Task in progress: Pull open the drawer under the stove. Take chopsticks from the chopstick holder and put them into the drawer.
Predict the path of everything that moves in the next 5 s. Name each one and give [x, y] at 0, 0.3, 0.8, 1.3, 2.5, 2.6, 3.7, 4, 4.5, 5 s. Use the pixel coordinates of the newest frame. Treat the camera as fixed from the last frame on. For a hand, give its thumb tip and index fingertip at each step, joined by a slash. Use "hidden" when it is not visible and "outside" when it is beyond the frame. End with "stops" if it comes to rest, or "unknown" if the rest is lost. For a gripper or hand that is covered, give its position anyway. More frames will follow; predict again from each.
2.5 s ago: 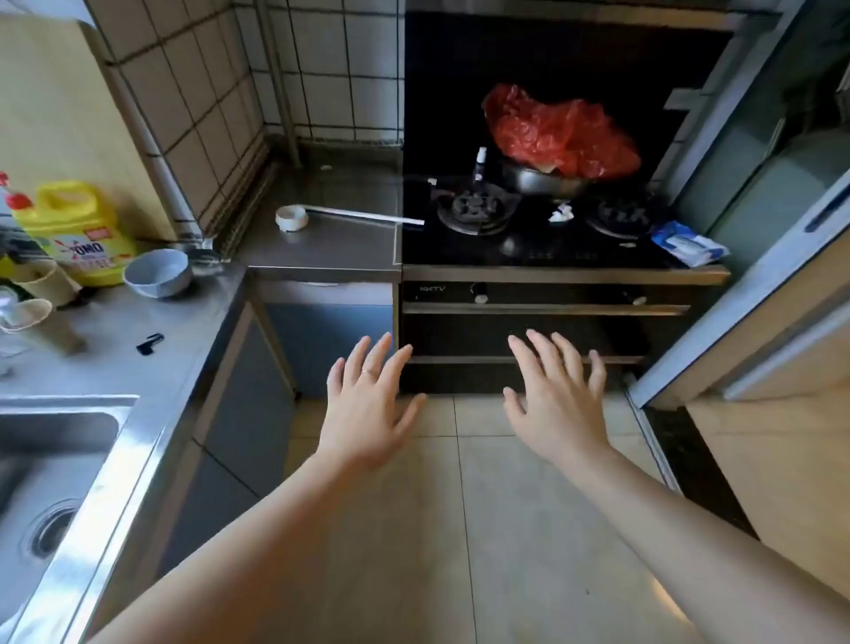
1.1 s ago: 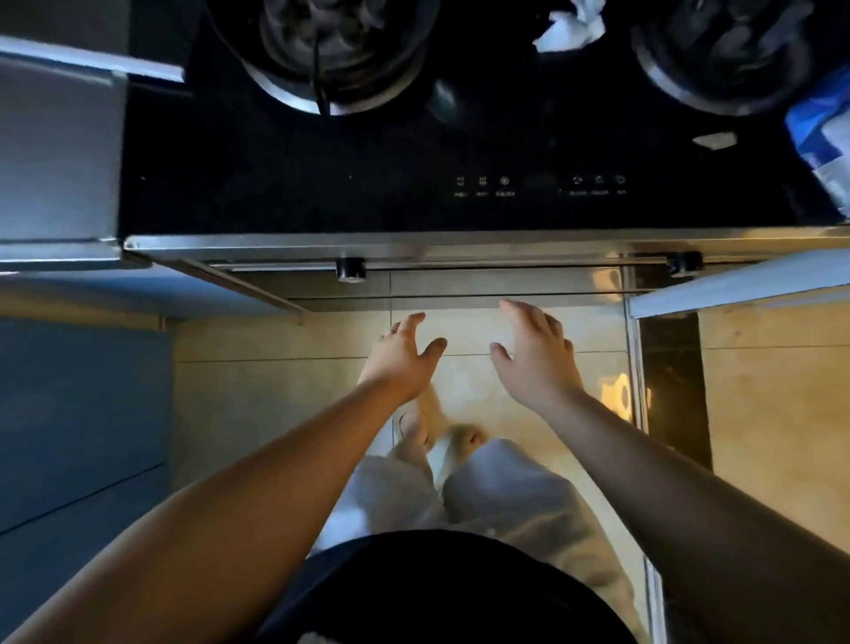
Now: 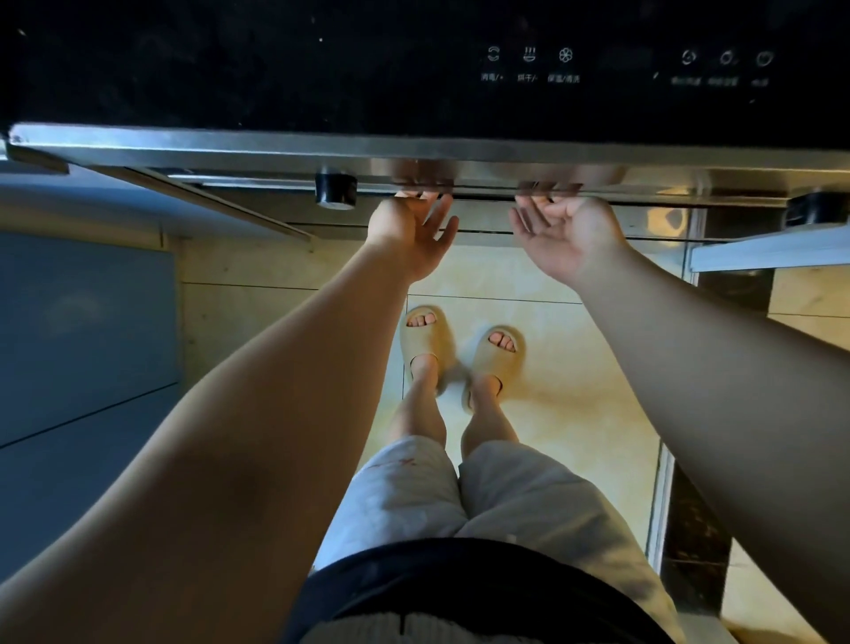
steel drawer lined with cloths: [505, 206] [513, 211] [524, 274] [525, 317] outside outside hidden hidden hidden hidden
left hand: [424, 216]/[428, 187] [421, 257]/[431, 233] [423, 360]/[422, 345] [417, 422]/[418, 416] [168, 607]/[55, 577] outside outside outside outside outside
right hand: [536, 220]/[537, 192] [534, 261]/[533, 233] [531, 371]/[522, 344] [533, 439]/[516, 415] [246, 518]/[153, 459] [168, 593]/[53, 544] outside outside outside outside

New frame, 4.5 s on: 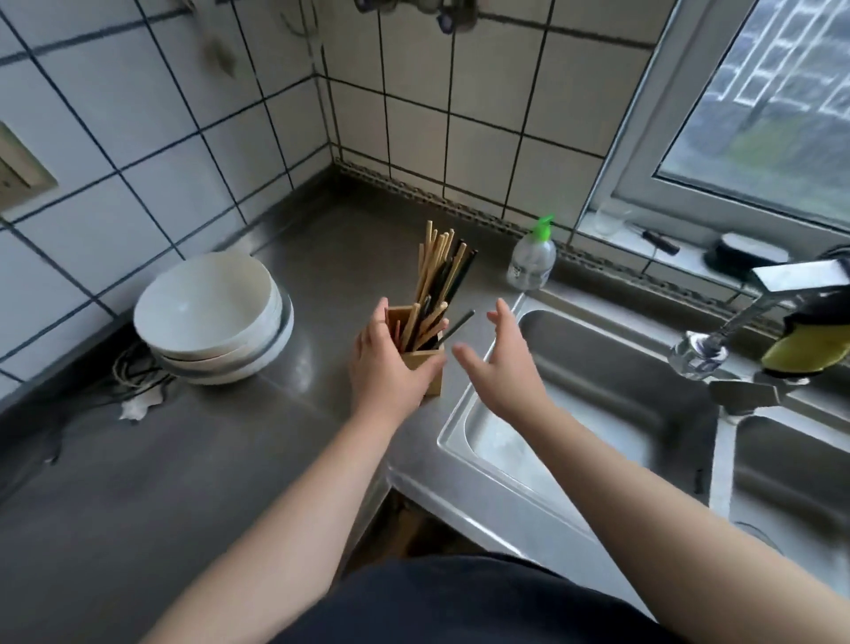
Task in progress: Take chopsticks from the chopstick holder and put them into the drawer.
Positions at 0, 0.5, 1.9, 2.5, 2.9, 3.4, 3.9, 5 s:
small bunch of wooden and red chopsticks: hidden [403, 270] [361, 235] [364, 187] [349, 84] [652, 24] outside hidden
bunch of black, teal and wooden chopsticks: hidden [444, 288] [463, 266] [493, 203] [549, 134] outside hidden hidden
left hand: [446, 353]/[381, 301] [421, 286]/[417, 278] [380, 237]/[386, 232] [380, 189]/[390, 177] [366, 82]/[380, 58] [646, 71]/[697, 21] outside unknown
right hand: [452, 343]/[498, 299] [437, 262]/[444, 264] [498, 202]/[479, 207] [540, 124]/[520, 129] [637, 30]/[611, 37] outside unknown

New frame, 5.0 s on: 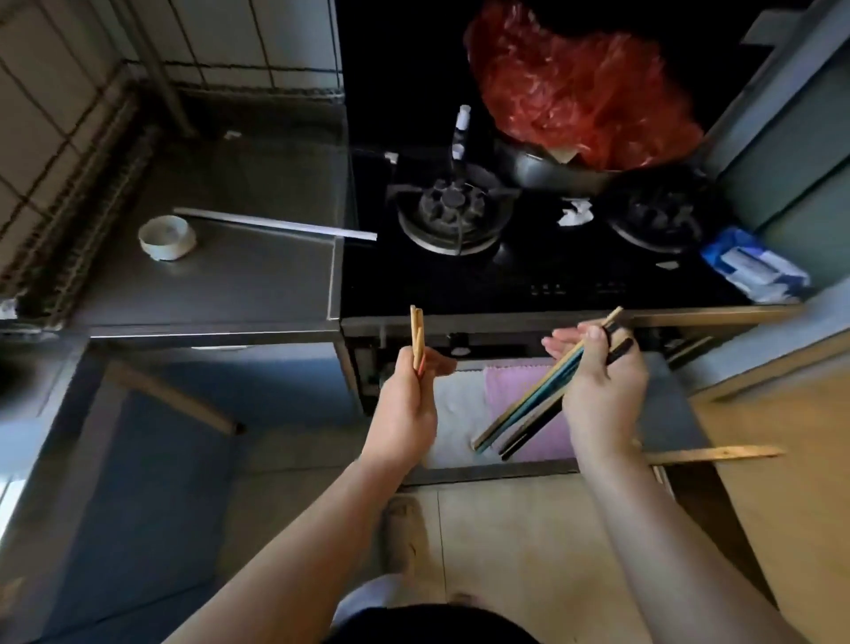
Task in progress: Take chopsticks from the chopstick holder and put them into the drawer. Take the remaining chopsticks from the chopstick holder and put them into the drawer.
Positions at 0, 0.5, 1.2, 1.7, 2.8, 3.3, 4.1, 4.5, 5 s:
small bunch of wooden and red chopsticks: [418, 359] [474, 364] [472, 402] [462, 409] [482, 393] [482, 393] hidden hidden hidden
bunch of black, teal and wooden chopsticks: [547, 388] [537, 376] [498, 408] [479, 416] [503, 396] [503, 396] hidden hidden hidden
left hand: [427, 371]/[443, 362] [474, 368]/[482, 367] [470, 398]/[473, 397] [460, 420]/[460, 418] [460, 406]/[437, 375] [434, 489]/[386, 459] outside unknown
right hand: [600, 330]/[582, 328] [565, 332]/[556, 332] [500, 373]/[494, 376] [484, 401]/[485, 400] [506, 404]/[499, 374] [470, 470]/[437, 427] outside unknown

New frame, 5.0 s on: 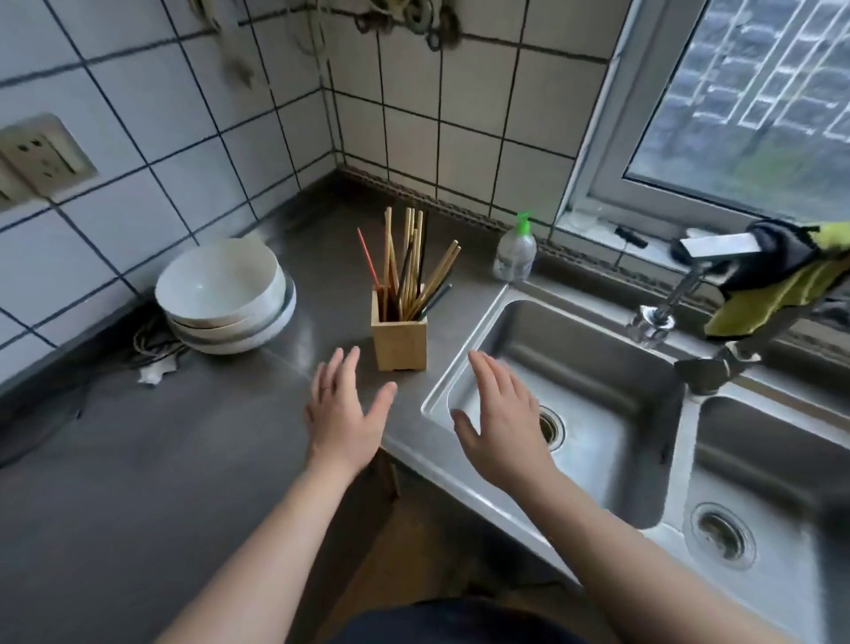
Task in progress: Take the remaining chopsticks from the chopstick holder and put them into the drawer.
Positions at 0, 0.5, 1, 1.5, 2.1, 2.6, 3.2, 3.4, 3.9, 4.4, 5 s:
bunch of wooden, red and black chopsticks: [390, 279] [390, 279] [404, 264] [385, 267] [378, 257] [358, 208] [428, 186] [530, 225] outside hidden hidden
bunch of mostly wooden chopsticks with teal ones: [425, 285] [425, 285] [433, 278] [414, 262] [430, 273] [451, 239] [595, 246] [729, 332] hidden hidden hidden
left hand: [388, 383]/[354, 348] [390, 285]/[362, 263] [417, 277]/[412, 264] [398, 268]/[398, 280] [382, 257]/[394, 268] [363, 201]/[366, 191] [432, 175]/[439, 169] [539, 213]/[561, 212] outside unknown
right hand: [454, 409]/[471, 350] [412, 285]/[454, 271] [420, 249]/[423, 248] [396, 251]/[394, 247] [418, 254]/[405, 270] [463, 199]/[444, 211] [638, 196]/[606, 211] [791, 283]/[741, 289] unknown

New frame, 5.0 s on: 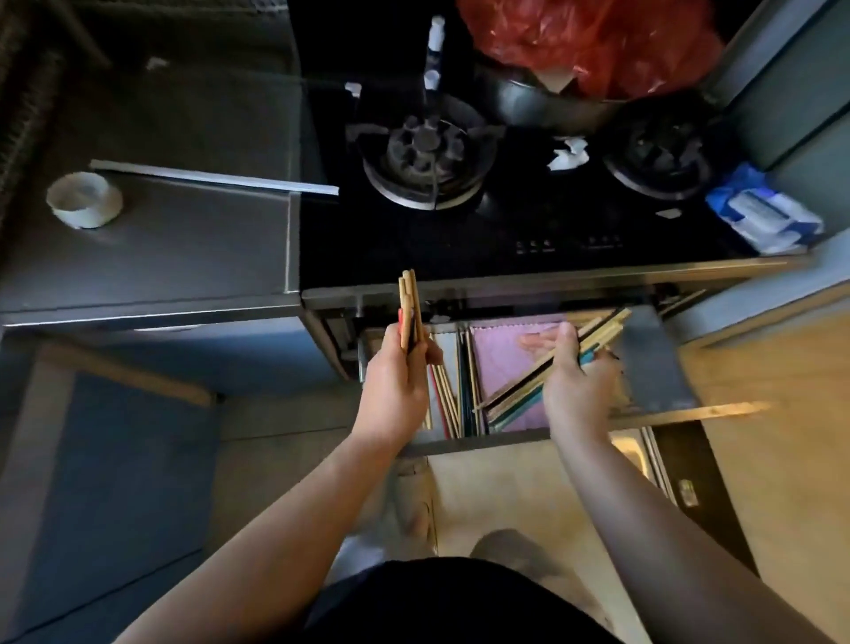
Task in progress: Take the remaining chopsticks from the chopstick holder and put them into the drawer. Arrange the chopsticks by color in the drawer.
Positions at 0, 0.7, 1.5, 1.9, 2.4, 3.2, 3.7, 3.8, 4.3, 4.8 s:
bunch of wooden, red and black chopsticks: [412, 332] [461, 362] [439, 377] [435, 388] [446, 383] [443, 378] stops
bunch of mostly wooden chopsticks with teal ones: [551, 369] [509, 356] [478, 374] [480, 378] [484, 377] [496, 376] [499, 375] [499, 375] [497, 375] [508, 374]
left hand: [418, 344]/[429, 342] [458, 368]/[465, 360] [438, 379]/[436, 376] [417, 379]/[403, 366] [447, 382]/[434, 375] [451, 385]/[442, 385] [458, 373]/[454, 376] [453, 370]/[452, 370] [450, 380]/[446, 379] [443, 374]/[442, 380]
right hand: [571, 324]/[558, 349] [510, 329]/[495, 342] [482, 364]/[486, 356] [486, 383]/[485, 370] [485, 387]/[482, 377] [498, 370]/[500, 375] [501, 371]/[494, 374] [502, 372]/[497, 375] [485, 376]/[493, 381] [507, 370]/[510, 373]

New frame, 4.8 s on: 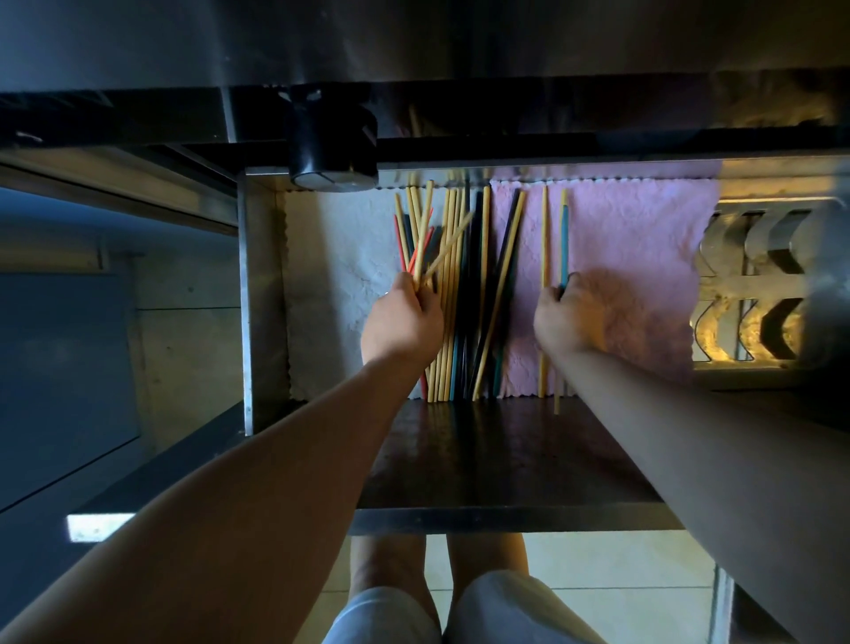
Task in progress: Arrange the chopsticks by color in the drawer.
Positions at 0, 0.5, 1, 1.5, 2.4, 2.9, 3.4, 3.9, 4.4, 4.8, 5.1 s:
bunch of wooden, red and black chopsticks: [418, 285] [405, 290] [400, 294] [403, 293] [394, 291] [395, 292] [398, 291] [377, 295] [388, 292] [430, 292] [433, 288]
bunch of mostly wooden chopsticks with teal ones: [558, 289] [555, 290] [538, 286] [517, 290] [519, 296] [502, 301] [481, 298] [457, 290] [464, 287] [495, 289] [498, 293]
left hand: [419, 286]/[417, 298] [406, 296]/[406, 299] [406, 309]/[403, 307] [414, 309]/[419, 310] [412, 302]/[407, 305] [413, 306]/[414, 301] [407, 291]/[399, 295] [380, 306]/[386, 309] [400, 307]/[398, 312] [441, 310]/[421, 302] [443, 313]/[427, 315]
right hand: [558, 284]/[562, 287] [536, 285]/[564, 276] [521, 274]/[528, 284] [483, 283]/[495, 291] [501, 275]/[496, 300] [487, 282]/[483, 304] [451, 287]/[473, 290] [437, 294]/[458, 297] [454, 285]/[469, 292] [479, 284]/[483, 300] [471, 295]/[479, 309]

